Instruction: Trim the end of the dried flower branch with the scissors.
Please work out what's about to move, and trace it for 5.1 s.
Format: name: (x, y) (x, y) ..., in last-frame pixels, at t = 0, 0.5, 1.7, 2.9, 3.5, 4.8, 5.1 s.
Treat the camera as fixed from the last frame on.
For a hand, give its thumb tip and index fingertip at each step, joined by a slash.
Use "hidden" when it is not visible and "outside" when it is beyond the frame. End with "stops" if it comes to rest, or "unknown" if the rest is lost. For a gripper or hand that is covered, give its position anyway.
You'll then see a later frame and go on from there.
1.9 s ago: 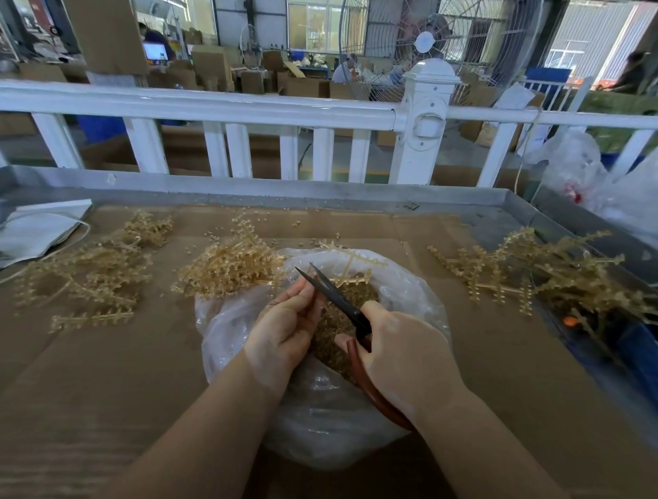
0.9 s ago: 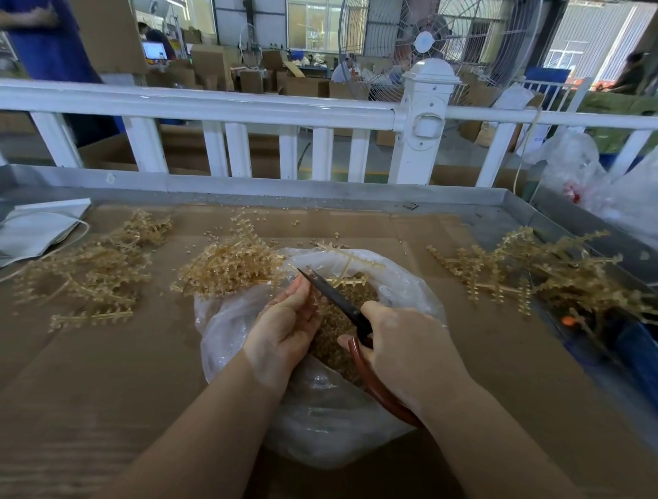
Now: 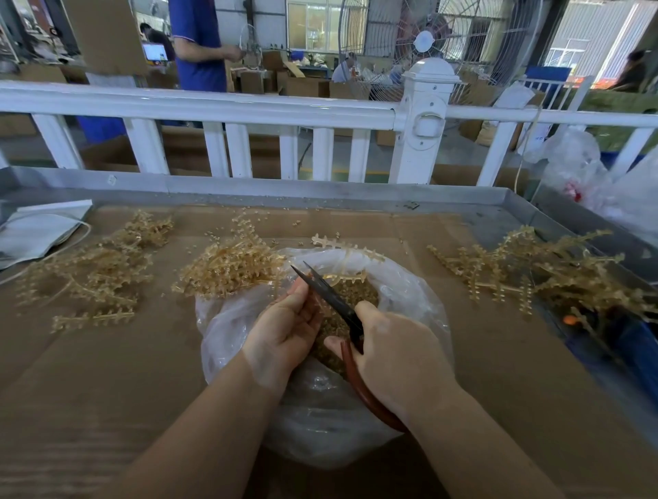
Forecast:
red-handled scissors: (357, 332) (366, 329) (383, 334) (383, 343) (375, 340) stops
golden dried flower branch: (334, 264) (349, 280) (334, 266) (334, 274) (341, 279) (344, 299) (347, 300)
left hand: (310, 284)/(312, 278) (324, 291)/(327, 278) (310, 283)/(307, 276) (314, 290)/(313, 281) (316, 289)/(316, 280) (325, 290)/(327, 287) (324, 294)/(327, 288)
right hand: (322, 328)/(353, 325) (334, 324)/(360, 329) (344, 333)/(363, 316) (343, 338)/(366, 338) (337, 337)/(361, 328) (336, 338)/(363, 343) (331, 339)/(356, 333)

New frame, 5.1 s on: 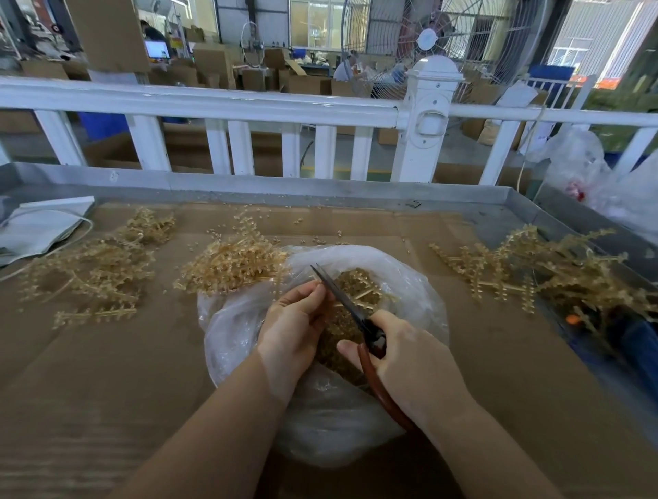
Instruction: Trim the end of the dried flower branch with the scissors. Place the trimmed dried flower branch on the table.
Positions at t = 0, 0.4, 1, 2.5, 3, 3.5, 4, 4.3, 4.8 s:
red-handled scissors: (373, 336) (368, 332) (363, 328) (372, 325) stops
golden dried flower branch: (350, 297) (356, 292) (355, 284) (343, 281) (468, 278) (467, 288) (467, 283) (468, 288) (468, 297)
left hand: (327, 291)/(330, 285) (327, 291)/(333, 284) (329, 290)/(333, 284) (323, 272)/(337, 267) (318, 299)/(330, 291) (327, 307)/(333, 293) (322, 298)/(330, 289) (295, 281)/(300, 272) (278, 230)/(250, 209)
right hand: (333, 337)/(359, 331) (332, 329)/(358, 329) (327, 319)/(350, 332) (348, 270)/(345, 265) (474, 290)/(465, 272) (490, 298)/(492, 277) (464, 302)/(449, 292) (439, 304)/(425, 286) (369, 300)/(379, 292)

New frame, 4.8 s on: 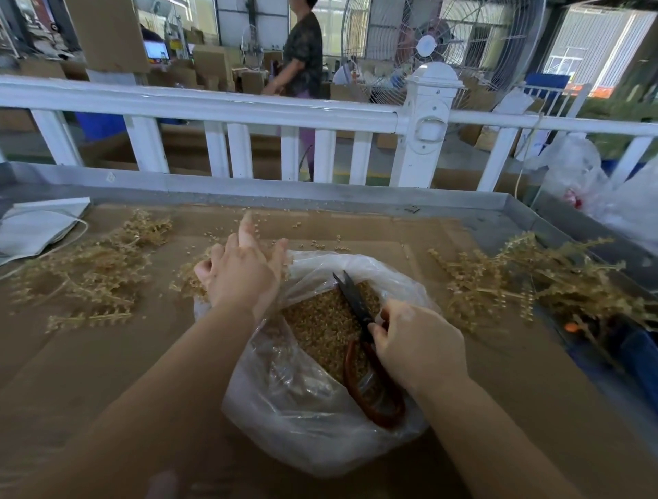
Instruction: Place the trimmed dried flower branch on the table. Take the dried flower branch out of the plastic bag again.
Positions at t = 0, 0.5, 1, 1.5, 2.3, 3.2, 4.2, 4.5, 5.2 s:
red-handled scissors: (370, 330) (370, 331) (370, 331) (371, 334) (372, 332) (370, 291) (401, 278) (401, 277) (377, 275)
golden dried flower branch: hidden (254, 239) (231, 230) (291, 246) (332, 292) (343, 280) (360, 286) (367, 289) (354, 284)
left hand: (276, 235)/(248, 213) (264, 263)/(247, 220) (237, 221)/(228, 209) (273, 234)/(282, 213) (324, 295)/(314, 286) (333, 294)/(329, 287) (331, 310)/(360, 294) (313, 318)/(359, 307) (361, 267)/(349, 261)
right hand: (368, 306)/(378, 299) (369, 310)/(376, 309) (375, 308)/(378, 307) (318, 284)/(325, 243) (369, 320)/(389, 306) (347, 296)/(361, 278) (381, 261)/(385, 264) (368, 296)/(391, 268) (351, 290)/(367, 264)

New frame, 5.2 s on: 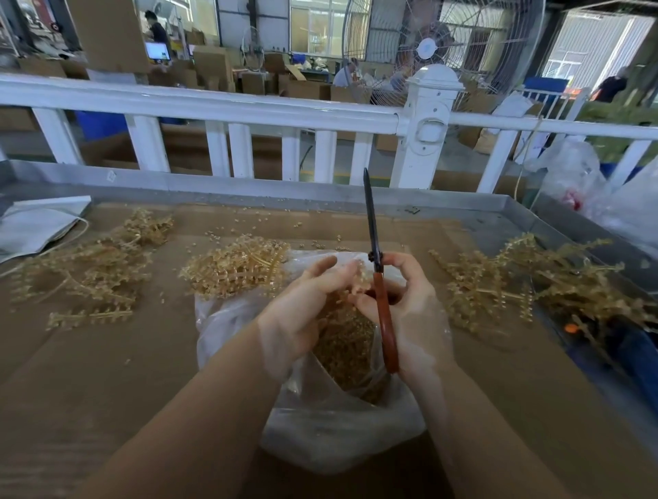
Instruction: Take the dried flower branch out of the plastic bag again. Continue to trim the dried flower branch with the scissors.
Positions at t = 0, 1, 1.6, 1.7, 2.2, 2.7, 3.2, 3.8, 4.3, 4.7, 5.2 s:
red-handled scissors: (378, 273) (405, 254) (375, 280) (374, 283) (374, 324) (376, 334) (376, 335) (373, 334) (372, 335) (381, 320) (387, 283)
golden dried flower branch: (356, 283) (362, 275) (339, 288) (330, 287) (315, 280) (301, 271) (301, 270) (298, 270) (299, 270) (312, 275) (337, 277)
left hand: (362, 266)/(350, 260) (349, 263)/(351, 272) (356, 304)/(318, 294) (347, 300)/(307, 292) (320, 288)/(283, 285) (318, 285)/(285, 275) (319, 287)/(285, 274) (314, 287)/(279, 287) (316, 289)/(280, 288) (324, 291)/(297, 283) (348, 297)/(318, 268)
right hand: (352, 288)/(368, 262) (370, 272)/(393, 241) (356, 293)/(372, 273) (351, 294)/(370, 279) (341, 336)/(364, 311) (343, 347)/(366, 325) (343, 347)/(366, 326) (341, 344)/(365, 325) (338, 339)/(362, 326) (350, 320)/(371, 316) (363, 308)/(376, 277)

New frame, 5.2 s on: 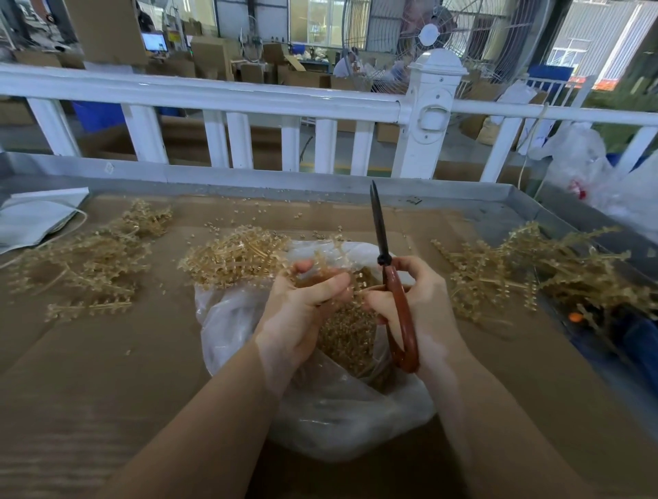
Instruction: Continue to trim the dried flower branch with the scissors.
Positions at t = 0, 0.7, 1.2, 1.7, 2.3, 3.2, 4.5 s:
red-handled scissors: (389, 272) (387, 283) (383, 279) (378, 276) (396, 274) (364, 302) (364, 316)
golden dried flower branch: (337, 266) (348, 270) (349, 274) (342, 276) (346, 288) (313, 255) (319, 258)
left hand: (349, 287)/(318, 258) (351, 285)/(339, 275) (359, 303)/(354, 283) (355, 308)/(350, 288) (317, 263)/(290, 264) (331, 281)/(321, 268) (332, 286)/(324, 272)
right hand: (364, 298)/(377, 266) (357, 303)/(372, 276) (358, 302)/(366, 277) (363, 308)/(365, 276) (373, 301)/(381, 272) (333, 307)/(354, 307) (331, 323)/(363, 319)

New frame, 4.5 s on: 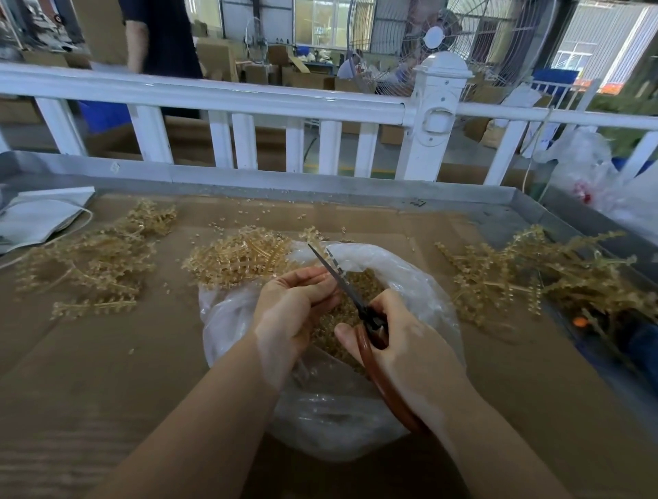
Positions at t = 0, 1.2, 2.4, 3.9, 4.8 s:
red-handled scissors: (369, 318) (366, 330) (371, 334) (369, 331) (364, 325)
golden dried flower branch: (324, 259) (322, 276) (321, 288) (326, 282) (328, 281)
left hand: (337, 288)/(329, 274) (333, 299)/(313, 270) (336, 302)/(324, 291) (336, 302)/(331, 293) (336, 304)/(332, 297)
right hand: (336, 325)/(367, 321) (338, 342)/(367, 327) (336, 344)/(367, 333) (332, 333)/(365, 328) (331, 323)/(362, 321)

